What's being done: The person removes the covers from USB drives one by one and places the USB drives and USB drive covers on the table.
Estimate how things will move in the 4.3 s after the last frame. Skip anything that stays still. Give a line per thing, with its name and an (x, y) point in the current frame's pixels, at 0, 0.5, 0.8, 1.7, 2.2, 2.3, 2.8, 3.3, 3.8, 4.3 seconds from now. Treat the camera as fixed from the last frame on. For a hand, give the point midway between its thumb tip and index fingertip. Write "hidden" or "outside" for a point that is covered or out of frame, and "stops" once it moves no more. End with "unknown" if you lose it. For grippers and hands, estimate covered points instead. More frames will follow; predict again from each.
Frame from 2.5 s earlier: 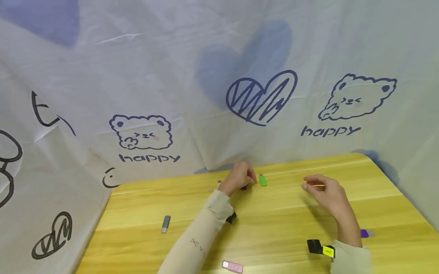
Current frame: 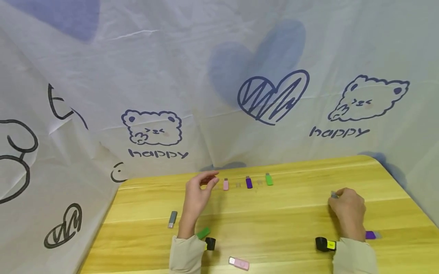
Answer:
gray USB drive: (335, 196) (327, 190) (313, 187) (269, 184) (251, 187) (251, 188) (249, 189) stops
clear USB cover: (333, 193) (324, 187) (310, 182) (266, 180) (248, 184) (247, 185) (246, 186) (245, 187) stops
left hand: (217, 174) (221, 175) (224, 176) (236, 181) (244, 182) (244, 182) (243, 183) stops
right hand: (328, 193) (318, 188) (305, 182) (267, 180) (251, 184) (249, 185) (247, 186) (246, 187) stops

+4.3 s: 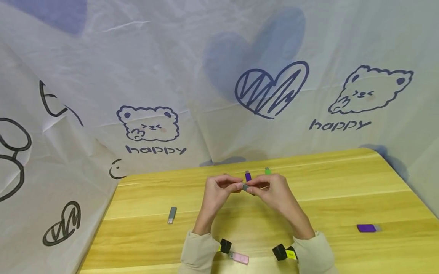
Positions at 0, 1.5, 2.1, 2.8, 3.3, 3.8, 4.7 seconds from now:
gray USB drive: (246, 187) (238, 190) (225, 195) stops
clear USB cover: (243, 185) (208, 181) (207, 185) (208, 187) (212, 189) (217, 193) (217, 197)
left hand: (239, 180) (207, 179) (206, 182) (207, 184) (210, 187) (215, 191) (216, 193)
right hand: (244, 185) (236, 184) (224, 189) (224, 191) (227, 189) (244, 181) (260, 178)

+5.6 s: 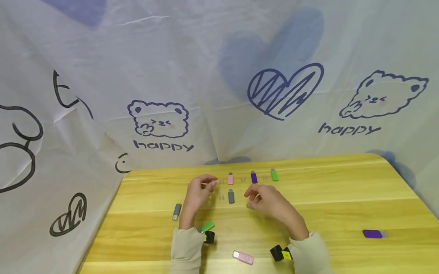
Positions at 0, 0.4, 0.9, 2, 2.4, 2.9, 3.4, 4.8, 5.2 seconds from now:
pink USB drive: (244, 257) (244, 257) (239, 256) (242, 227) (248, 206) (252, 193) (250, 189) (248, 191) (247, 191)
clear USB cover: (236, 254) (236, 254) (235, 254) (238, 226) (244, 204) (248, 190) (246, 186) stops
left hand: (215, 178) (214, 179) (214, 179) (222, 179) (225, 179) (230, 180) (238, 181) (242, 183) (242, 182)
right hand: (244, 199) (240, 237) (240, 247) (237, 223) (242, 203) (247, 189) stops

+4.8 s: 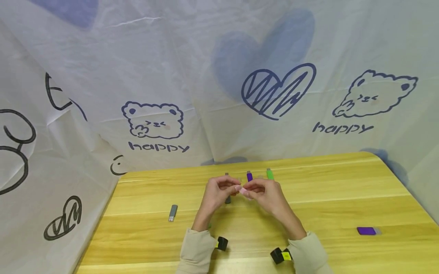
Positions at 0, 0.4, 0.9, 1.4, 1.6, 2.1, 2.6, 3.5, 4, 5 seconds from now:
pink USB drive: (244, 191) (243, 191) (245, 191) (253, 186) (255, 187) (252, 194) stops
clear USB cover: (240, 188) (240, 188) (231, 179) (223, 179) (223, 179) (225, 182) (227, 183) (239, 189) (243, 196) (241, 197)
left hand: (238, 183) (237, 182) (230, 176) (221, 176) (221, 177) (224, 179) (225, 181) (236, 187) (242, 191) (233, 181)
right hand: (240, 187) (240, 187) (243, 188) (248, 182) (251, 182) (248, 189) (248, 189) (259, 182) (283, 176) (288, 178)

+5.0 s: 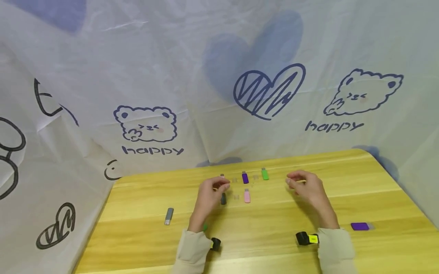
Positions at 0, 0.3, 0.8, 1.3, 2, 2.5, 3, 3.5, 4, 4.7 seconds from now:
purple USB drive: (361, 226) (361, 226) (361, 226) (360, 226) (357, 225) (341, 202) (301, 189) (265, 181) (256, 181) (242, 190)
clear USB cover: (371, 226) (371, 226) hidden hidden hidden hidden (302, 198) (261, 190) (247, 184) (236, 190)
right hand: (283, 177) (280, 182) (299, 201) (341, 220) (346, 222) (328, 200) (290, 187) (257, 180) (247, 178) (239, 185)

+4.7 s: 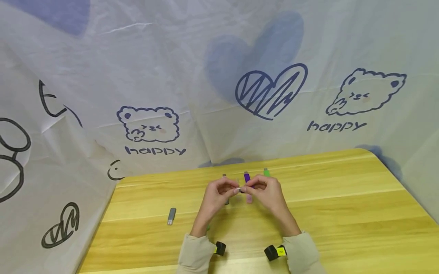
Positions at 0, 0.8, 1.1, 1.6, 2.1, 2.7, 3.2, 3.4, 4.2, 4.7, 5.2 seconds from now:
purple USB drive: (244, 190) (242, 194) (242, 196) (242, 196) (242, 197) (254, 194) (273, 186) (274, 186) (274, 193) stops
clear USB cover: (239, 190) (238, 190) (237, 191) (237, 191) (237, 191) (219, 184) (220, 183) (220, 184) (222, 184) (225, 185) (242, 189)
left hand: (236, 186) (237, 187) (236, 188) (236, 189) (235, 188) (217, 181) (219, 181) (218, 181) (221, 181) (224, 183) (238, 187)
right hand: (241, 185) (238, 189) (239, 190) (238, 191) (238, 193) (250, 188) (267, 178) (270, 179) (268, 185) (270, 186) (275, 180)

